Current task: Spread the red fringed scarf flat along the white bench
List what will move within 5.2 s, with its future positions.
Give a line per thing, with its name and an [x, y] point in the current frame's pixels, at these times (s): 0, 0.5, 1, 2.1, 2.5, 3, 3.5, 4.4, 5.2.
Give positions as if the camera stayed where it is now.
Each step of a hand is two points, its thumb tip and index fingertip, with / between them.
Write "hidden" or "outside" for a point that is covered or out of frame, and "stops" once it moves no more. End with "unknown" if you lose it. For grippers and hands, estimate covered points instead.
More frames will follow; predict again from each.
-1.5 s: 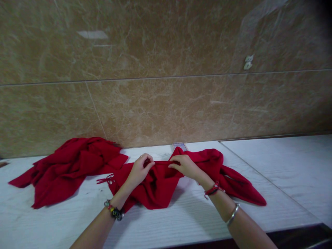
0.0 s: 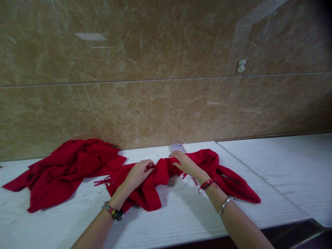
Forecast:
red fringed scarf: [162, 172] [161, 172] [158, 164] [168, 183] [168, 182] stops
left hand: [153, 169]/[157, 168] [149, 161]/[149, 163] [119, 149]/[120, 150] [157, 167]/[158, 169] [157, 168]/[156, 171] [154, 166]/[153, 168] [144, 159]/[144, 162] [144, 159]/[143, 162] [154, 164]/[155, 165]
right hand: [176, 163]/[171, 158] [169, 171]/[158, 161] [211, 143]/[208, 142] [163, 175]/[163, 172] [172, 166]/[174, 172] [167, 164]/[162, 163] [168, 168]/[167, 169] [175, 172]/[172, 173] [168, 166]/[168, 166]

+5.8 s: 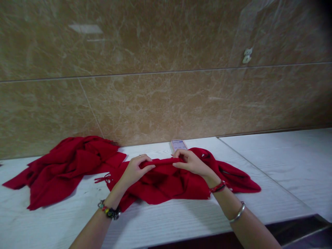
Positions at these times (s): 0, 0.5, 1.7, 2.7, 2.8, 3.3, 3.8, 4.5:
red fringed scarf: [167, 178] [168, 177] [168, 180] [164, 176] [164, 176] [163, 168] [155, 180] [156, 155]
left hand: [154, 165]/[152, 165] [147, 159]/[146, 155] [155, 164]/[158, 165] [136, 151]/[137, 151] [135, 151]/[136, 151] [130, 140]/[132, 139] [129, 150]/[131, 150] [107, 125]/[111, 127]
right hand: [173, 165]/[176, 162] [174, 158]/[173, 159] [168, 164]/[167, 164] [188, 156]/[185, 157] [190, 154]/[186, 154] [213, 132]/[210, 133] [189, 174]/[187, 176] [232, 112]/[226, 117]

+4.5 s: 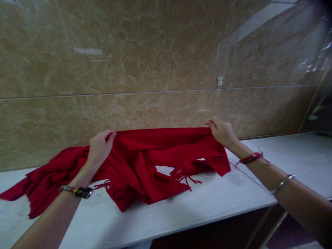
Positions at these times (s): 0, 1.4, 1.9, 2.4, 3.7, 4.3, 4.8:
red fringed scarf: [153, 158] [155, 181] [154, 182] [155, 182] [165, 183] stops
left hand: [114, 134]/[116, 136] [140, 156]/[141, 158] [135, 155]/[137, 157] [136, 158]/[138, 155] [159, 171]/[158, 161] [154, 167]/[156, 159] [155, 166]/[156, 166]
right hand: [208, 123]/[205, 126] [154, 161]/[154, 159] [152, 164]/[152, 165] [154, 164]/[153, 165] [165, 166]/[159, 166] [163, 165]/[162, 165] [163, 166]/[162, 167]

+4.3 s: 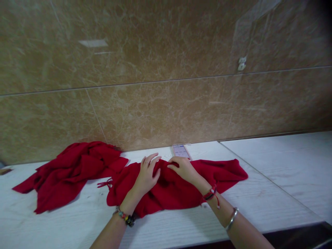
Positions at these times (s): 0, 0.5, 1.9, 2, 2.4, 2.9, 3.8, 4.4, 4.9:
red fringed scarf: [170, 187] [169, 186] [163, 185] [163, 184] [166, 187] [164, 183] [159, 185] [157, 183] [161, 190]
left hand: [158, 168]/[161, 159] [159, 167]/[160, 167] [150, 161]/[152, 162] [144, 158]/[146, 159] [166, 175]/[168, 166] [156, 166]/[154, 156] [148, 160]/[149, 162] [142, 158]/[144, 158] [163, 171]/[165, 159]
right hand: [168, 166]/[167, 166] [169, 167]/[167, 167] [176, 168]/[172, 166] [179, 167]/[176, 164] [180, 166]/[172, 166] [177, 163]/[175, 163] [173, 167]/[172, 167] [176, 168]/[175, 166] [171, 163]/[169, 165]

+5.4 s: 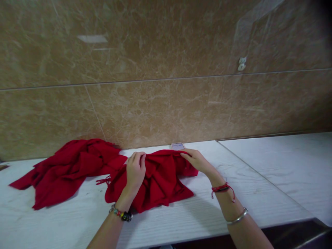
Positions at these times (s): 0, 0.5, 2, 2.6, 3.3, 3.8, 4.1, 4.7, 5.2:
red fringed scarf: [157, 178] [158, 176] [153, 176] [151, 178] [151, 174] [152, 172] [156, 172] [155, 175] [150, 175]
left hand: [144, 156]/[146, 156] [142, 155]/[144, 156] [138, 149]/[139, 150] [134, 142]/[134, 145] [139, 134]/[140, 135] [149, 144]/[149, 136] [151, 137]/[153, 140] [154, 137]/[156, 140] [148, 135]/[149, 138]
right hand: [180, 154]/[176, 156] [196, 144]/[195, 143] [187, 146]/[180, 144] [203, 152]/[198, 152] [157, 146]/[154, 147] [164, 137]/[163, 139] [168, 141]/[165, 137] [167, 143]/[164, 140] [159, 150]/[158, 150]

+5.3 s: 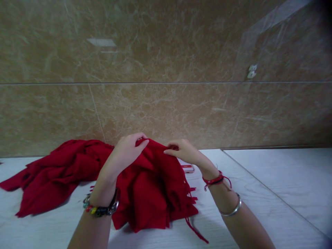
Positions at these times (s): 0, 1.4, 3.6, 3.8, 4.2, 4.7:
red fringed scarf: [150, 187] [152, 187] [150, 191] [152, 193] [154, 193] [153, 188]
left hand: [148, 141]/[149, 144] [156, 150]/[158, 143] unknown
right hand: [164, 153]/[163, 154] [169, 147]/[167, 146] [171, 169]/[173, 168] [169, 174]/[167, 175] [168, 161]/[167, 162] [164, 160]/[164, 160]

